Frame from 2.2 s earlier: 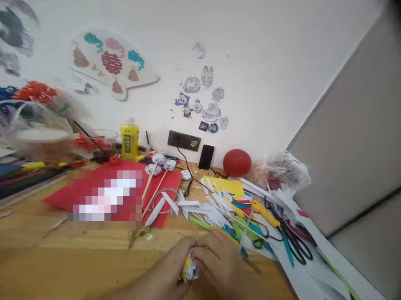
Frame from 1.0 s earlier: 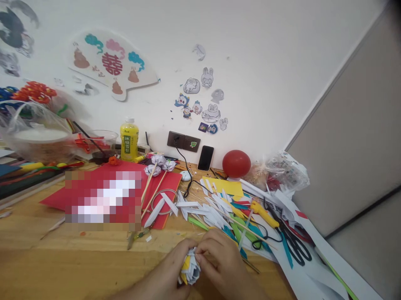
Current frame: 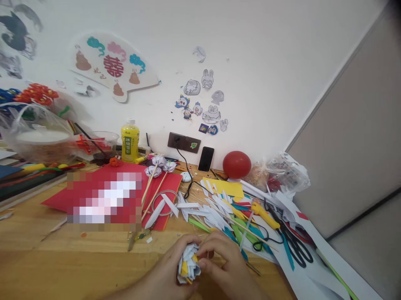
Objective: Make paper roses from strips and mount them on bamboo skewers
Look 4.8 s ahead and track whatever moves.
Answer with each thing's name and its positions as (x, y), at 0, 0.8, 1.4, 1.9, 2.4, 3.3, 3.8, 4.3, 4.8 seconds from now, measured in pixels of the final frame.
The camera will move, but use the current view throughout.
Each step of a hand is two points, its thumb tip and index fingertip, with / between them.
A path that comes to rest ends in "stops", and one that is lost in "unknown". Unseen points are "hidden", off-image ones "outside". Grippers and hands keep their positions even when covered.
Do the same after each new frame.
white and yellow paper rose: (189, 264) (189, 265) (188, 263) (189, 262) (192, 252) (187, 253) stops
left hand: (190, 281)/(203, 247) (191, 278)/(202, 250) (189, 277)/(202, 251) (192, 276)/(202, 250) (196, 273)/(198, 231) (197, 274)/(196, 234) (195, 273)/(197, 240) (196, 271)/(198, 238) (192, 273)/(197, 238)
right hand: (201, 263)/(197, 262) (201, 255)/(200, 259) (200, 253)/(199, 259) (202, 249)/(203, 256) (203, 256)/(204, 256) (198, 257)/(197, 264) (197, 259)/(198, 266) stops

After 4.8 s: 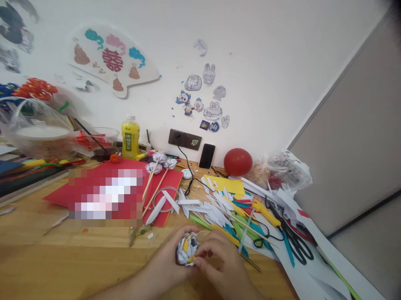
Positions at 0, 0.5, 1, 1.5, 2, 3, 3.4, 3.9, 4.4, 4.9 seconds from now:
right hand: (195, 255)/(196, 260) (197, 255)/(198, 262) (196, 263)/(196, 265) (194, 260)/(198, 267) (194, 266)/(196, 266) (195, 256)/(197, 263) (197, 255)/(199, 264) (199, 254)/(198, 265) (198, 262)/(196, 265) (199, 255)/(198, 265)

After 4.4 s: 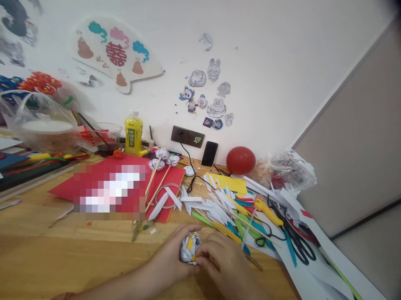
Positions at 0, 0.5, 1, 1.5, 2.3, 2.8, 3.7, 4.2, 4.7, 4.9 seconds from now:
left hand: (195, 267)/(201, 230) (194, 269)/(200, 232) (193, 268)/(201, 230) (195, 268)/(201, 230) (195, 269)/(202, 230) (194, 266)/(201, 229) (198, 274)/(201, 239) (202, 273)/(200, 235) (202, 273)/(203, 239) (201, 272)/(203, 238)
right hand: (200, 259)/(198, 262) (201, 251)/(200, 262) (197, 257)/(199, 261) (202, 258)/(199, 258) (199, 254)/(201, 261) (196, 255)/(202, 263) (206, 253)/(204, 255) (207, 253)/(204, 256) (205, 255)/(205, 261) (204, 258)/(204, 262)

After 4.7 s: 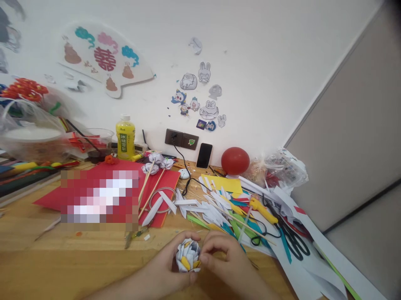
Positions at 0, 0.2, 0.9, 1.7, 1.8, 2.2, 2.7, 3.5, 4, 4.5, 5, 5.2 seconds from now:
white and yellow paper rose: (188, 255) (187, 255) (187, 255) (188, 256) (188, 256) (188, 258) (188, 258) (188, 259) (188, 258) (191, 256) (186, 249) (186, 245)
left hand: (197, 277)/(197, 242) (196, 276)/(198, 241) (198, 278)/(200, 243) (196, 279)/(201, 245) (196, 277)/(201, 245) (195, 281)/(202, 247) (195, 282)/(201, 247) (195, 284)/(202, 247) (195, 283)/(202, 245) (192, 285)/(196, 246) (188, 275)/(191, 233) (193, 267)/(190, 234)
right hand: (198, 258)/(199, 264) (197, 261)/(198, 265) (203, 258)/(197, 266) (202, 257)/(199, 267) (198, 258)/(199, 267) (198, 258)/(199, 267) (197, 257)/(198, 268) (193, 266)/(198, 272) (196, 262)/(198, 270) (208, 242)/(208, 249) (200, 253)/(199, 259) (200, 252)/(200, 259)

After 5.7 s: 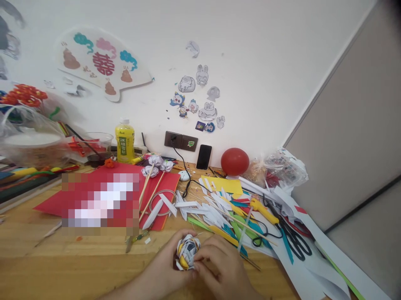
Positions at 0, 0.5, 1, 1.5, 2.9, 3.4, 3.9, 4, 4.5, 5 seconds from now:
left hand: (196, 275)/(196, 237) (194, 284)/(199, 245) (196, 279)/(200, 247) (196, 278)/(200, 242) (196, 281)/(199, 243) (196, 282)/(201, 245) (195, 279)/(199, 241) (195, 277)/(200, 241) (193, 281)/(197, 247) (195, 278)/(194, 244)
right hand: (197, 261)/(194, 265) (198, 264)/(195, 268) (195, 264)/(197, 268) (195, 263)/(197, 266) (195, 266)/(198, 269) (195, 264)/(199, 271) (192, 265)/(199, 271) (189, 269)/(198, 271) (202, 260)/(200, 260) (201, 258)/(200, 261)

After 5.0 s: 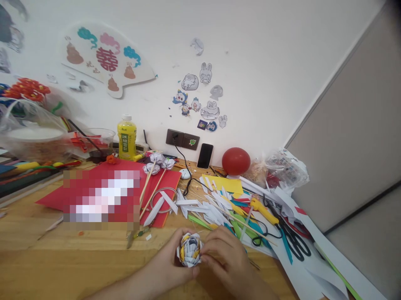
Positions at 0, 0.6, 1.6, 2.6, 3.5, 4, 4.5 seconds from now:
right hand: (202, 255)/(201, 258) (201, 258)/(201, 261) (202, 263)/(202, 266) (200, 262)/(203, 269) (198, 262)/(202, 267) stops

